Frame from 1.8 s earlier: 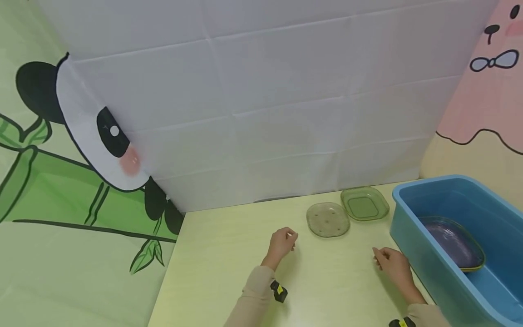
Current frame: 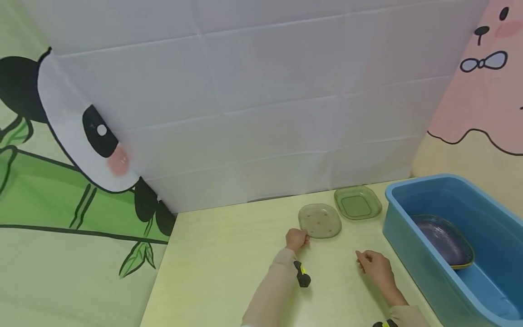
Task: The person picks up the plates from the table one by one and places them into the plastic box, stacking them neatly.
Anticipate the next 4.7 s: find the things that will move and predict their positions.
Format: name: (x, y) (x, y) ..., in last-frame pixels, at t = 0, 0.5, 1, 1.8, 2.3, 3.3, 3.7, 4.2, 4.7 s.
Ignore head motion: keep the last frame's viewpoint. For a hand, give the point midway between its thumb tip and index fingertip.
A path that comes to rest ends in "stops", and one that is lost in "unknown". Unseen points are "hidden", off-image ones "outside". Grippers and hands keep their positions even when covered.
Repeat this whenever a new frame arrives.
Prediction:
clear gray speckled plate: (320, 221) (313, 219) (302, 218) (294, 230) (295, 235) (300, 235) (308, 227) (316, 198) (334, 170)
left hand: (300, 234) (292, 235) (281, 238) (273, 254) (274, 259) (279, 258) (276, 257) (274, 260) (271, 262)
right hand: (349, 256) (348, 253) (341, 253) (327, 245) (307, 242) (314, 248) (323, 240) (333, 213) (355, 187)

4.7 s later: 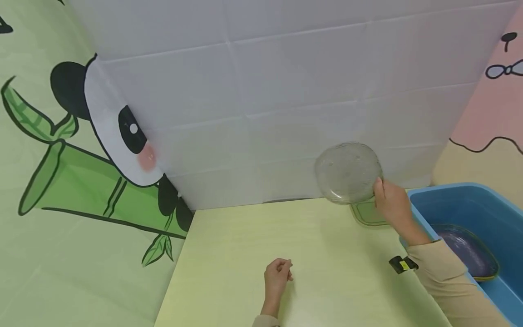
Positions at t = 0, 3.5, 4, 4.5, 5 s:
clear gray speckled plate: (349, 173) hidden hidden (464, 253) (464, 253)
left hand: (284, 262) (276, 272) (277, 272) (282, 267) (293, 252)

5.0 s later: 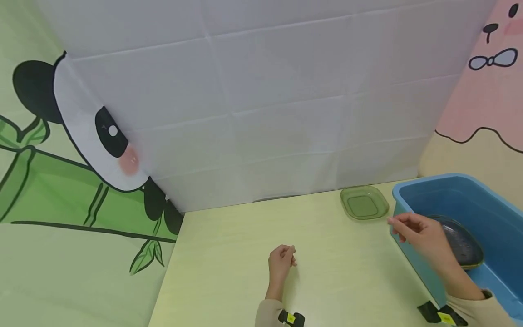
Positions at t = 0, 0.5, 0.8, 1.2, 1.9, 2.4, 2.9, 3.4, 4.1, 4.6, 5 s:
green translucent square plate: (364, 203) (364, 203) (364, 203) (364, 203) (364, 203) (365, 201) (362, 205) (343, 214) (314, 229) (308, 235) (310, 237)
left hand: (287, 249) (306, 248) (313, 247) (326, 236) (342, 217) (347, 215) (341, 213) (315, 228) (288, 253) (283, 257) (285, 258)
right hand: (380, 223) (363, 242) (361, 251) (361, 255) (361, 257) (369, 263) (371, 267) (361, 256) (351, 250) (342, 247) (331, 249)

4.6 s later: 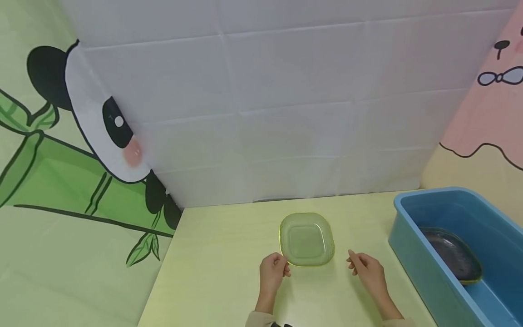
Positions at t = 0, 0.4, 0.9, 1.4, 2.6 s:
green translucent square plate: (306, 239) (309, 241) (313, 242) (317, 239) (403, 177)
left hand: (280, 260) (281, 262) (285, 264) (292, 262) (279, 266)
right hand: (340, 255) (329, 256) (328, 260) (336, 254) (435, 197)

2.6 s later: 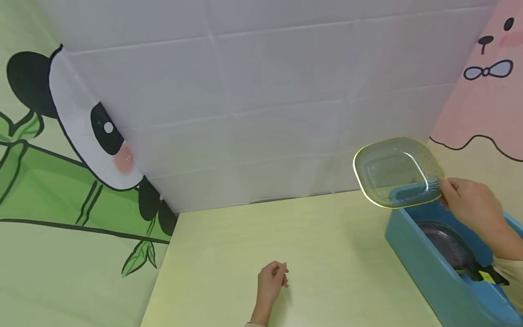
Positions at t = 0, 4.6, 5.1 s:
green translucent square plate: (399, 173) hidden (449, 257)
left hand: (280, 267) (259, 289) (258, 289)

